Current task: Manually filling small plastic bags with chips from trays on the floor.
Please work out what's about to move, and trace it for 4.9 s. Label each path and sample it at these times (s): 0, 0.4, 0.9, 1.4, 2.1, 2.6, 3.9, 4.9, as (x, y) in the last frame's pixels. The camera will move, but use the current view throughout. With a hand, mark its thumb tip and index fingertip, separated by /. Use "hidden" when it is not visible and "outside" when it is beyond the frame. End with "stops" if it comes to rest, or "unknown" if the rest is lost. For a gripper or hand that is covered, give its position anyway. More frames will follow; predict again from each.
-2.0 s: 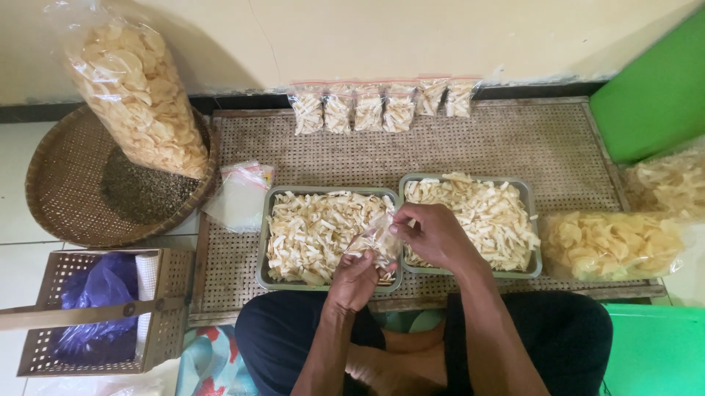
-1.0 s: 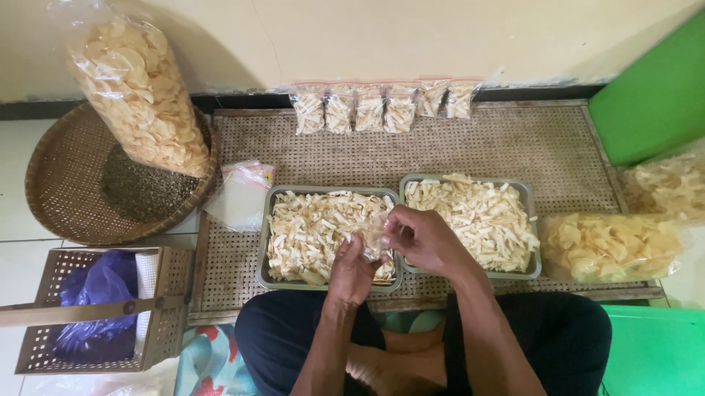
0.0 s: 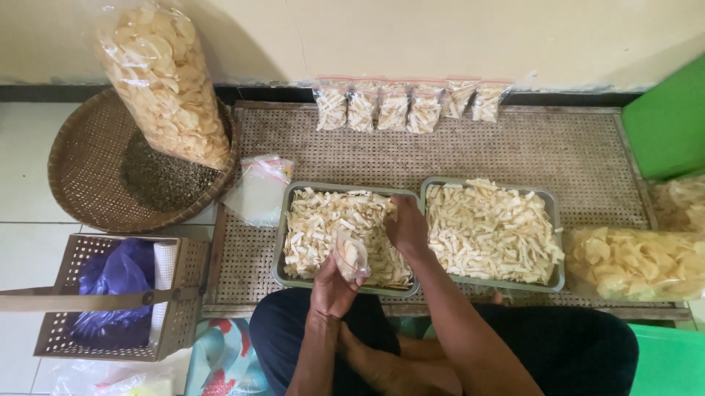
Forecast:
small clear zip bag of chips: (350, 254) (356, 257) (359, 256) (361, 254) (364, 251) (371, 232) (410, 221) (386, 227)
pale stick-shaped chip: hidden hidden hidden (392, 233) (374, 243) hidden hidden hidden
left hand: (333, 250)/(347, 243) (339, 254)/(347, 246) (340, 251)/(350, 246) (341, 251)/(347, 248) (343, 253)/(342, 254) (367, 253)/(351, 238) (415, 246)/(419, 211) (410, 260)/(409, 230)
right hand: (386, 219)/(393, 199) (386, 224)/(387, 224) (384, 239)/(384, 232) (395, 231)/(398, 226) (380, 239)/(380, 238) (399, 231)/(389, 232) (435, 239)/(435, 224) (413, 238)/(394, 236)

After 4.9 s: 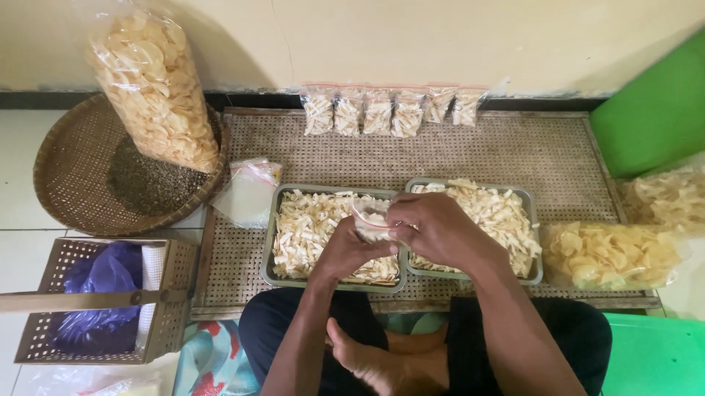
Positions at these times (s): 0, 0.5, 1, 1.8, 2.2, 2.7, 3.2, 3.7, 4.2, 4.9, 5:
small clear zip bag of chips: (372, 220) (340, 229) (339, 230) (338, 233) (338, 234) (338, 236) (349, 244) (351, 242) (353, 243) (361, 243) (360, 243)
pale stick-shaped chip: hidden hidden hidden hidden hidden (379, 234) (397, 214) (369, 227) (364, 231) hidden hidden
left hand: (396, 251)/(395, 223) (369, 247)/(362, 230) (364, 250)/(357, 234) (361, 254)/(353, 237) (356, 256)/(350, 241) (358, 251)/(351, 234) (366, 257)/(356, 241) (365, 261)/(355, 243) (372, 263)/(357, 244) (376, 261)/(364, 248) (375, 262)/(364, 248)
right hand: (398, 228)/(381, 227) (378, 241)/(378, 223) (376, 249)/(374, 249) (377, 246)/(375, 249) (375, 246)/(372, 242) (374, 239)/(374, 234) (389, 220)/(392, 214) (364, 234)/(364, 229) (365, 234)/(363, 230) (370, 237)/(364, 237) (369, 237)/(363, 238)

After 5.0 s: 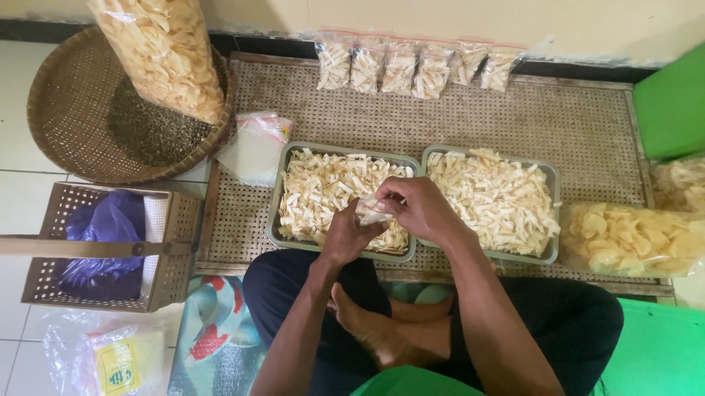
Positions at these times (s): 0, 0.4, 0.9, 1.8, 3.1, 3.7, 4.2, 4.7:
small clear zip bag of chips: (372, 210) (371, 208) (371, 206) (376, 203) (369, 210) (365, 209) (344, 202) (344, 209)
left hand: (386, 231)/(375, 216) (384, 229)/(375, 211) (386, 225)/(372, 204) (393, 220)/(384, 205) (385, 229)/(378, 209) (384, 225)/(378, 213) (361, 221)/(353, 208) (363, 225)/(355, 209)
right hand: (382, 204)/(376, 206) (379, 203)/(379, 199) (380, 199)/(379, 198) (393, 203)/(388, 192) (383, 214)/(386, 218) (383, 214)/(382, 216) (400, 220)/(401, 215) (390, 229)/(389, 221)

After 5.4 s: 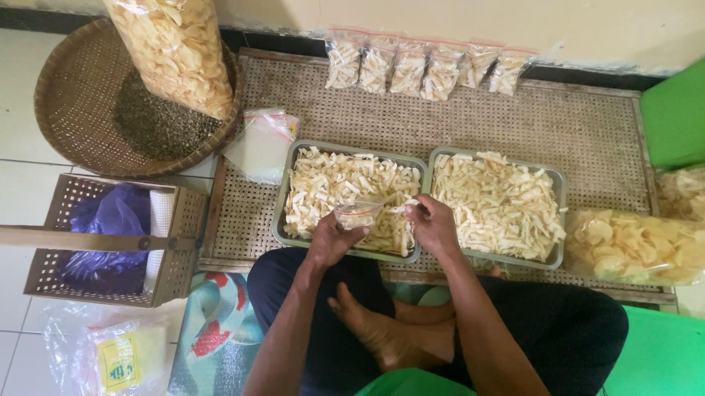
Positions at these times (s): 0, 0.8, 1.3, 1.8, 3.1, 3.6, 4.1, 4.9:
small clear zip bag of chips: (358, 213) (364, 219) (362, 221) (365, 222) (366, 224) (374, 217) (396, 208) (353, 189)
left hand: (376, 231)/(367, 215) (376, 235)/(369, 219) (376, 237)/(367, 216) (379, 236)/(373, 219) (381, 240)/(375, 221) (386, 238)/(379, 220) (403, 232)/(399, 213) (371, 207)/(347, 185)
right hand: (410, 206)/(410, 201) (380, 208)/(375, 207) (371, 215)/(367, 215) (378, 218)/(370, 217) (377, 224)/(380, 229) (390, 221)/(393, 223) (406, 212)/(406, 214) (403, 241)/(413, 246)

